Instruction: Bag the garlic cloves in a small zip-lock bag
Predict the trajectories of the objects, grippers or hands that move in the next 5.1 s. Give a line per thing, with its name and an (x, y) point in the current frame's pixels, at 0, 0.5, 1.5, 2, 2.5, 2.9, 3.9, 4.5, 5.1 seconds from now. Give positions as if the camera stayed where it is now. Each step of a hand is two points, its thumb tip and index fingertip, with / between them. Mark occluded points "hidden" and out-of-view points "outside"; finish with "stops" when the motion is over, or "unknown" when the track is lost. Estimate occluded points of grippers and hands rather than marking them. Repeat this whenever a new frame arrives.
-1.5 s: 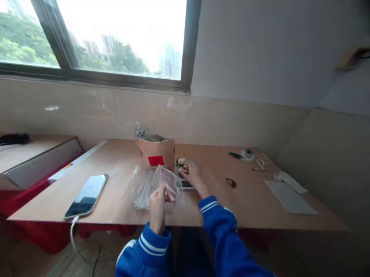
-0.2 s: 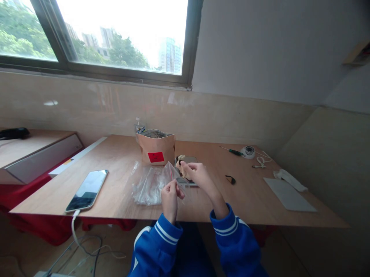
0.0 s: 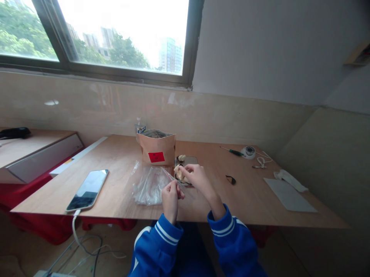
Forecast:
small clear zip-lock bag: (176, 185) (180, 189) (182, 184) (182, 185) (180, 185) (179, 178) (184, 185) (189, 186) (191, 187)
handful of garlic cloves: (180, 173) (186, 179) (185, 176) (181, 184) (177, 185) (177, 181) (183, 186) (188, 188) (190, 190)
single garlic clove: (182, 158) (182, 158) (182, 158) (181, 158) (189, 154) (180, 173) hidden hidden hidden
left hand: (177, 180)/(178, 191) (180, 185)/(178, 198) (184, 179)/(186, 193) (175, 177)/(175, 189) (171, 177)/(174, 188) (171, 173)/(173, 185) (171, 174)/(172, 171) (181, 175)/(184, 177) (184, 177)/(185, 178)
right hand: (180, 166)/(182, 176) (184, 169)/(186, 180) (182, 158)/(181, 167) (185, 161)/(182, 155) (187, 154)/(190, 151) (192, 171)/(186, 157) (197, 179)/(196, 169) (200, 178)/(193, 174) (205, 176)/(199, 180)

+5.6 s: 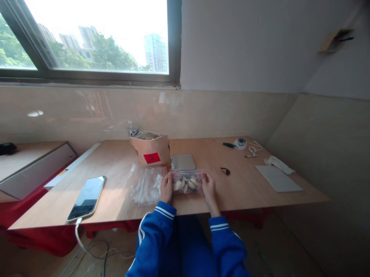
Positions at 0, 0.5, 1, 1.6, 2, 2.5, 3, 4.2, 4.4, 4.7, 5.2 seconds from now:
left hand: (171, 173)/(176, 176) (171, 174)/(172, 176) (172, 175)/(172, 176) (175, 175)/(174, 175) (174, 175)/(174, 177) (176, 175)/(177, 176) stops
right hand: (203, 172)/(199, 175) (202, 174)/(200, 173) (204, 173)/(201, 174) (199, 174)/(197, 174) (199, 173)/(197, 174) (200, 173)/(198, 174) (202, 174)/(206, 166) (181, 175)/(181, 177) (184, 173)/(182, 177) (182, 176)/(182, 177) (181, 177)/(181, 178)

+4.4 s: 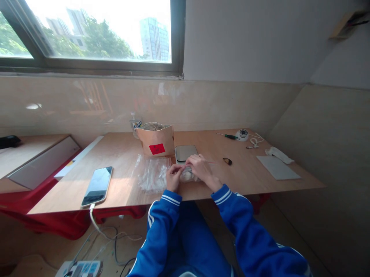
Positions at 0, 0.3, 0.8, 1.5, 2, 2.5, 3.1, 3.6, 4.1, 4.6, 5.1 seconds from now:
small clear zip-lock bag: (189, 172) (189, 174) (191, 177) (190, 176) (190, 175) (189, 175) (189, 173) (190, 174) (190, 174) (194, 179) (210, 149)
handful of garlic cloves: (188, 175) (189, 176) (191, 180) (190, 179) (189, 177) (188, 177) (189, 177) (190, 177) (190, 176) (194, 183) (206, 148)
right hand: (189, 162)/(187, 166) (187, 165)/(187, 167) (186, 166)/(186, 167) (184, 165)/(185, 167) (187, 164)/(188, 167) (186, 164)/(185, 168) (190, 165)/(189, 168) (193, 166)/(193, 169) (201, 164)/(198, 167) (208, 169)/(206, 172) (226, 153)/(230, 151)

